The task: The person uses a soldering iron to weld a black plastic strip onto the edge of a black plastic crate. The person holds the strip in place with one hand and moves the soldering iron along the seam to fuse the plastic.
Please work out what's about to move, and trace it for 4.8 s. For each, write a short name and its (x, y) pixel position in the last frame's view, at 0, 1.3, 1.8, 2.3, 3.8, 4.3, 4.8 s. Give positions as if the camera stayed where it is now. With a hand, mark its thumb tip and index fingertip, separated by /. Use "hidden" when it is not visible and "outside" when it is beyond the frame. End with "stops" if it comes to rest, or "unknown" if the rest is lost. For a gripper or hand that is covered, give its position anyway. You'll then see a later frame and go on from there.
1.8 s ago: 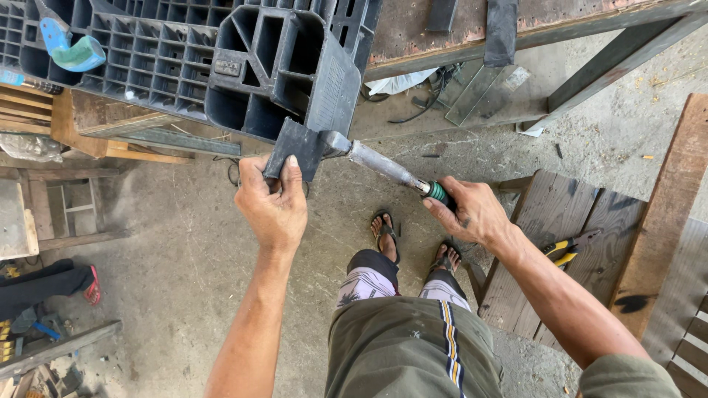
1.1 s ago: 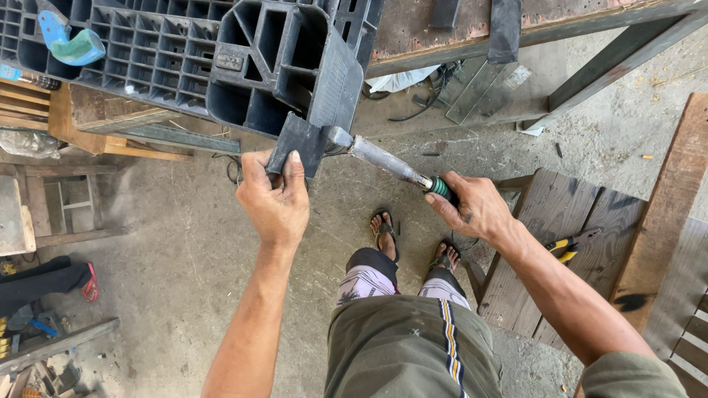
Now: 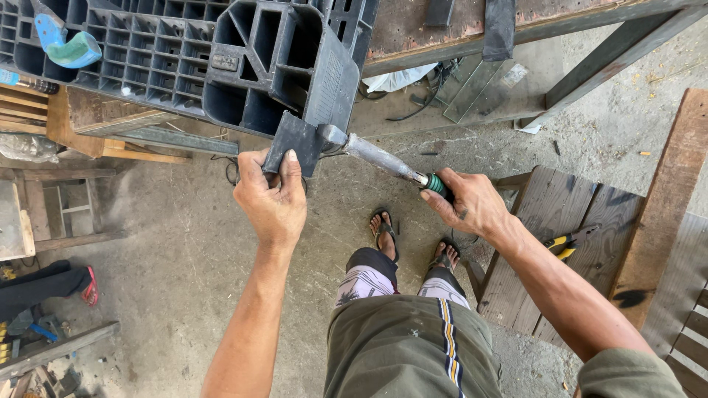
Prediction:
soldering iron with green and black handle: (403, 169) (631, 110) outside (432, 84) (405, 146) (400, 150) (394, 148)
short black plastic strip: (294, 144) (293, 139) (281, 152) (277, 160) (288, 159) stops
left hand: (293, 151)/(279, 161) (292, 151)/(275, 164) (283, 158)/(269, 156) (274, 169)/(264, 171) (284, 161)/(280, 167) stops
right hand: (424, 196)/(442, 192) (590, 159)/(589, 142) (509, 40)/(496, 6) (439, 153)/(426, 121) (442, 181)/(429, 161) (437, 182)/(425, 160) (431, 178)/(418, 157)

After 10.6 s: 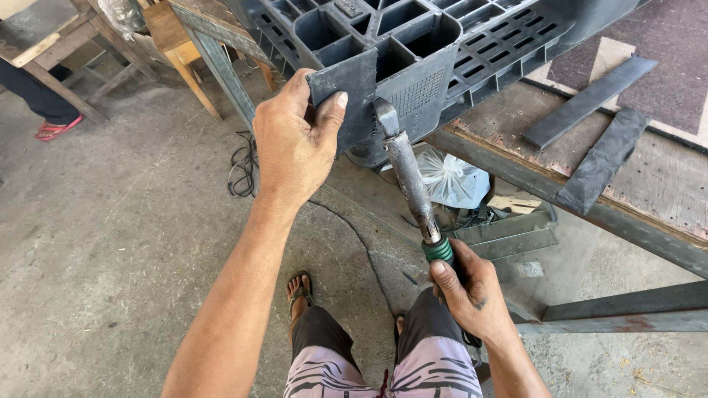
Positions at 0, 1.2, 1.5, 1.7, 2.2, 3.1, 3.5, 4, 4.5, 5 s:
soldering iron with green and black handle: (420, 206) (428, 223) (427, 220) (423, 214) (420, 210) (419, 208) (419, 207) (418, 205) (417, 205) (418, 216)
short black plastic strip: (345, 96) (341, 97) (345, 113) (350, 114) (338, 102) stops
left hand: (343, 94)/(338, 91) (337, 90)/(333, 88) (329, 93)/(319, 92) (330, 93)/(321, 93) (332, 97)/(318, 99) (330, 99)/(320, 88) (330, 103)/(320, 88) (331, 102)/(324, 93) stops
right hand: (432, 263)/(432, 260) (441, 282)/(434, 270) (445, 277)/(435, 262) (442, 273)/(432, 260) (438, 267)/(428, 252) (439, 264)/(432, 268) (437, 263)/(431, 266) (437, 262)/(430, 261) (433, 262)/(429, 265) (436, 270)/(423, 256)

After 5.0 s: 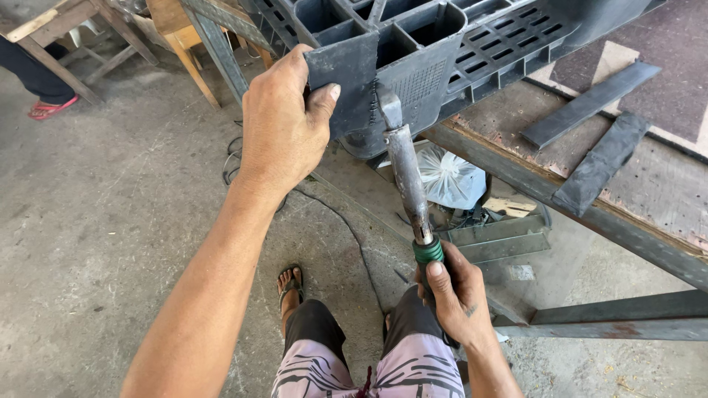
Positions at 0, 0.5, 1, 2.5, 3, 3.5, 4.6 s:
soldering iron with green and black handle: (416, 208) (414, 201) (413, 200) (412, 197) (411, 196) (426, 212) (412, 226)
left hand: (337, 84)/(328, 79) (338, 86)/(329, 75) (339, 87)/(330, 78) (339, 86)/(332, 73) (337, 86)/(330, 74) (338, 84)/(329, 74) (330, 107)/(330, 104)
right hand: (431, 262)/(419, 249) (430, 257)/(418, 247) (429, 257)/(416, 249) (427, 254)/(417, 252) (426, 252)/(417, 252) (442, 270)/(426, 262) (424, 284)/(418, 271)

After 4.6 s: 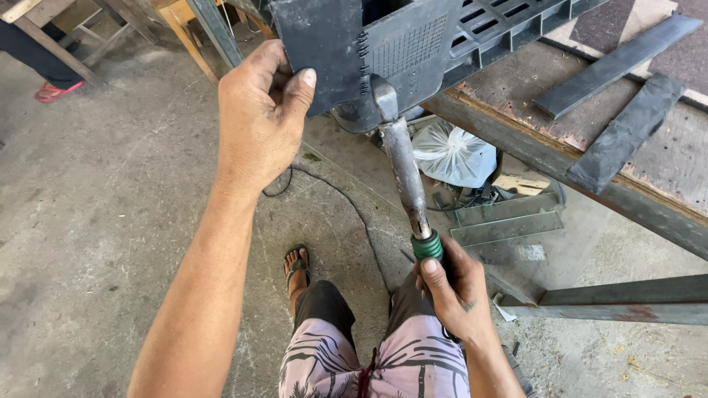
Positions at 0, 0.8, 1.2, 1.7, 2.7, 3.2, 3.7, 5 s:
soldering iron with green and black handle: (414, 201) (410, 193) (408, 189) (409, 189) (418, 197) (435, 216) (442, 217) (407, 215)
left hand: (314, 71)/(314, 68) (314, 74)/(311, 72) (314, 76)/(310, 76) (314, 76)/(313, 71) (320, 73)/(314, 74) (298, 59)/(292, 39) outside (324, 93)/(319, 75)
right hand: (426, 262)/(421, 247) (418, 253)/(419, 257) (417, 251)/(417, 251) (417, 249)/(418, 251) (431, 258)/(422, 255) (443, 275)/(434, 264) (436, 283)/(436, 273) (421, 270)/(406, 259)

